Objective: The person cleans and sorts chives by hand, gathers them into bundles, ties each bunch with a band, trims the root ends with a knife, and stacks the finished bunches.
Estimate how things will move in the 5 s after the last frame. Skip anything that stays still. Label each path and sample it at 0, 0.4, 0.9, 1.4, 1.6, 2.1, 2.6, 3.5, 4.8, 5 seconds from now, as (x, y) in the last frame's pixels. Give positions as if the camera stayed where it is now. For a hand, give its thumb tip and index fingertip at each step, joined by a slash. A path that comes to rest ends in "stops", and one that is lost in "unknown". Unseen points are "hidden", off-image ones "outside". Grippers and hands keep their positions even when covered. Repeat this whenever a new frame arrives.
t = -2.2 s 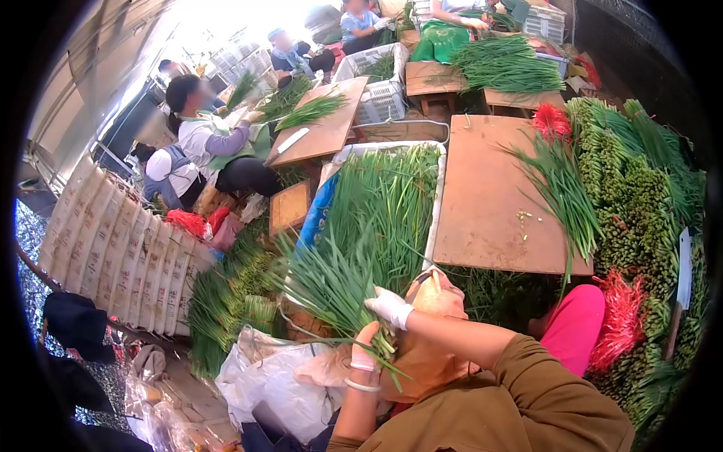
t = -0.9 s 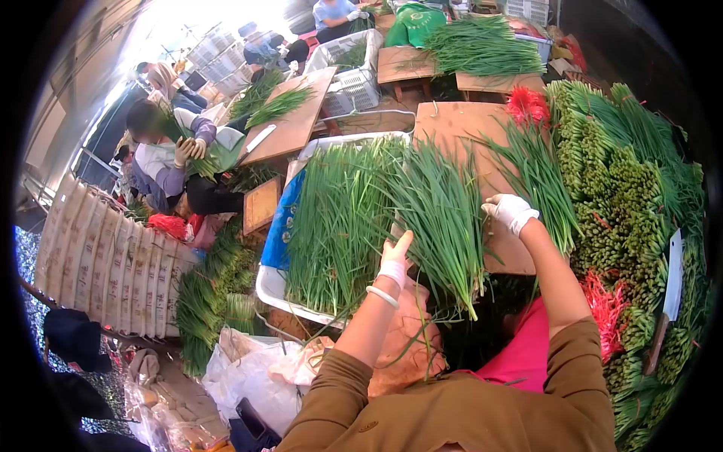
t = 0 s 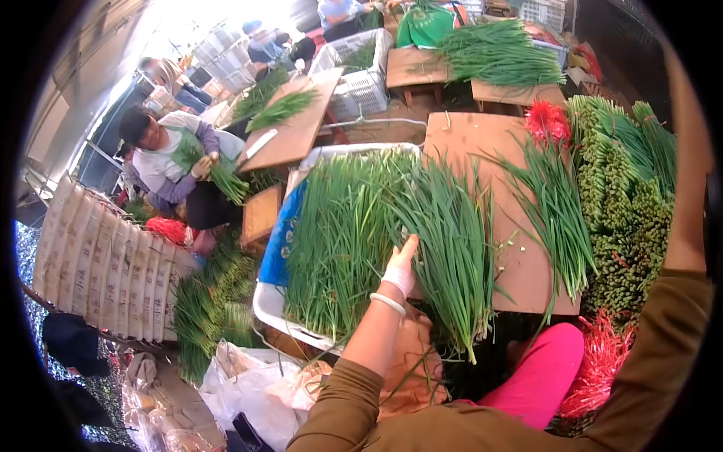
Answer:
large bunch of chives: (450, 243) (450, 243) (456, 253) (455, 252) (458, 252) (473, 241) (510, 216) (458, 365) (426, 356) (409, 361)
left hand: (412, 237)/(412, 235) (420, 235)/(416, 231) (444, 229)/(423, 213) (434, 228)/(419, 218) (450, 225)/(434, 213) (477, 242)/(469, 218) (522, 263)/(522, 196) (440, 333)/(486, 337) (409, 407)/(426, 386) (393, 418)/(407, 391)
right hand: (503, 35)/(512, 16) (513, 190)/(523, 202) (473, 192)/(487, 181) (525, 177)/(535, 187) (473, 217)/(480, 219) (470, 230)/(472, 213) (505, 243)/(513, 158) (454, 382)/(447, 376) (444, 277)/(428, 257) (442, 299)/(420, 276)

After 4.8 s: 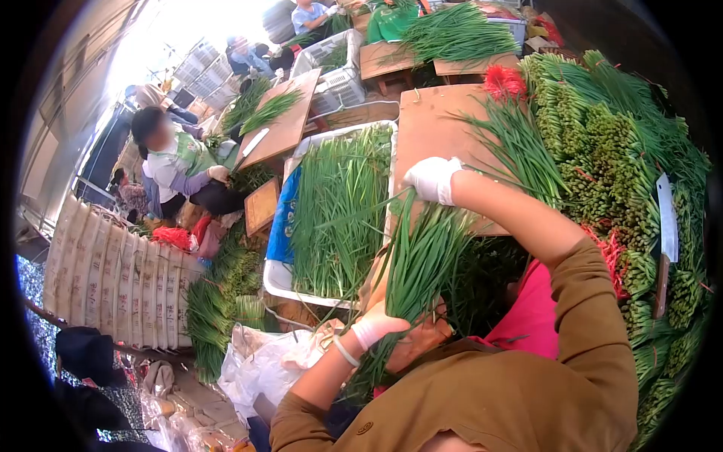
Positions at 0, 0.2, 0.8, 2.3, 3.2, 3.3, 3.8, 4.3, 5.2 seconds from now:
large bunch of chives: (420, 266) (406, 270) (363, 281) (310, 242) (342, 185) (354, 180) (428, 236) (432, 231) (383, 208)
small handful of chives: hidden hidden hidden hidden (380, 165) (401, 162) (460, 220) (479, 220) (528, 197)
left hand: (415, 318)/(427, 298) (403, 339)/(412, 312) (378, 333)/(373, 313) (328, 276)/(338, 269) (360, 207)/(366, 207) (371, 204)/(376, 204) (430, 241)/(437, 243) (444, 251)/(446, 252) (397, 250)/(401, 234)
right hand: (422, 194)/(406, 183) (421, 203)/(400, 189) (308, 246)/(296, 240) (292, 157)/(282, 166) (421, 127)/(401, 127) (448, 133)/(428, 129) (498, 199)/(483, 193) (514, 199)/(498, 192) (526, 134)/(506, 139)

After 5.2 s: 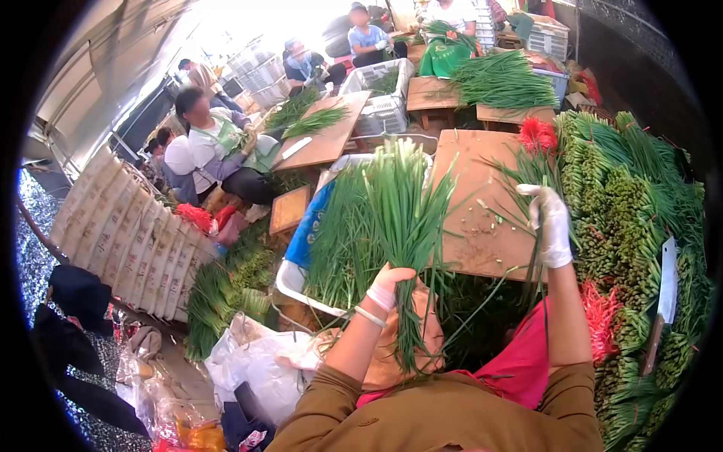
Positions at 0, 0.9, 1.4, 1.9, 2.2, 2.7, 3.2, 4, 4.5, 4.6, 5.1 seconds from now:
large bunch of chives: (407, 232) (348, 265) (345, 275) (345, 280) (352, 276) (332, 319) (342, 308) (333, 326) (349, 316) (355, 311) (409, 345)
small handful of chives: (535, 243) (484, 203) (436, 286) (428, 269) (415, 262) (521, 210) (410, 317) (502, 134) (542, 221) stops
left hand: (412, 271)/(418, 258) (347, 321)/(356, 301) (343, 340)/(356, 322) (339, 339)/(353, 324) (346, 340)/(361, 314) (336, 370)/(345, 348) (344, 382)/(360, 352) (335, 378)/(348, 353) (347, 371)/(361, 347) (353, 367)/(368, 341) (370, 391)/(368, 355)
right hand: (543, 186)/(525, 188) (506, 140)/(496, 143) (399, 229)/(403, 236) (405, 203)/(400, 200) (411, 190)/(405, 184) (531, 126)/(518, 131) (383, 252)/(371, 254) (501, 59)/(495, 52) (539, 258)/(530, 235) (517, 270)/(509, 243) (465, 287)/(433, 290)

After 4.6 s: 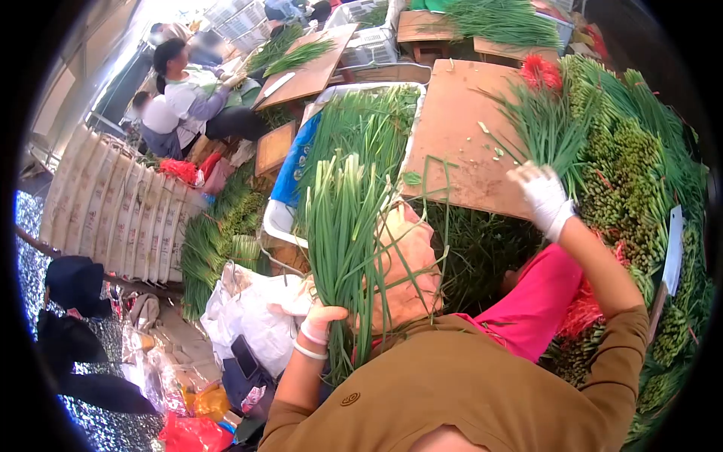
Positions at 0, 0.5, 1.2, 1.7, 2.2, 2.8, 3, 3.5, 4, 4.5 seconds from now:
large bunch of chives: (345, 249) (405, 286) (401, 285) (404, 278) (399, 275) (392, 285) (397, 281) (399, 284) (393, 282) (395, 289)
few chive stalks: hidden hidden hidden hidden hidden hidden hidden (519, 249) (446, 255) (425, 277)
left hand: (345, 314)/(361, 282) (365, 338)/(361, 298) (375, 253)/(364, 232) (383, 266)/(381, 253) (402, 285)/(382, 247) (367, 258)/(371, 249) (392, 273)/(376, 246) (385, 269)/(376, 246) (381, 274)/(377, 253) (380, 271)/(377, 259)
right hand: (522, 207)/(513, 177) (465, 222)/(430, 224) (446, 228)/(438, 227) (474, 236)/(468, 244) (437, 233)/(430, 238) (449, 225)/(445, 225) (413, 236)/(413, 236) (523, 180)/(513, 174) (434, 196)/(431, 203) (394, 217)/(390, 225)

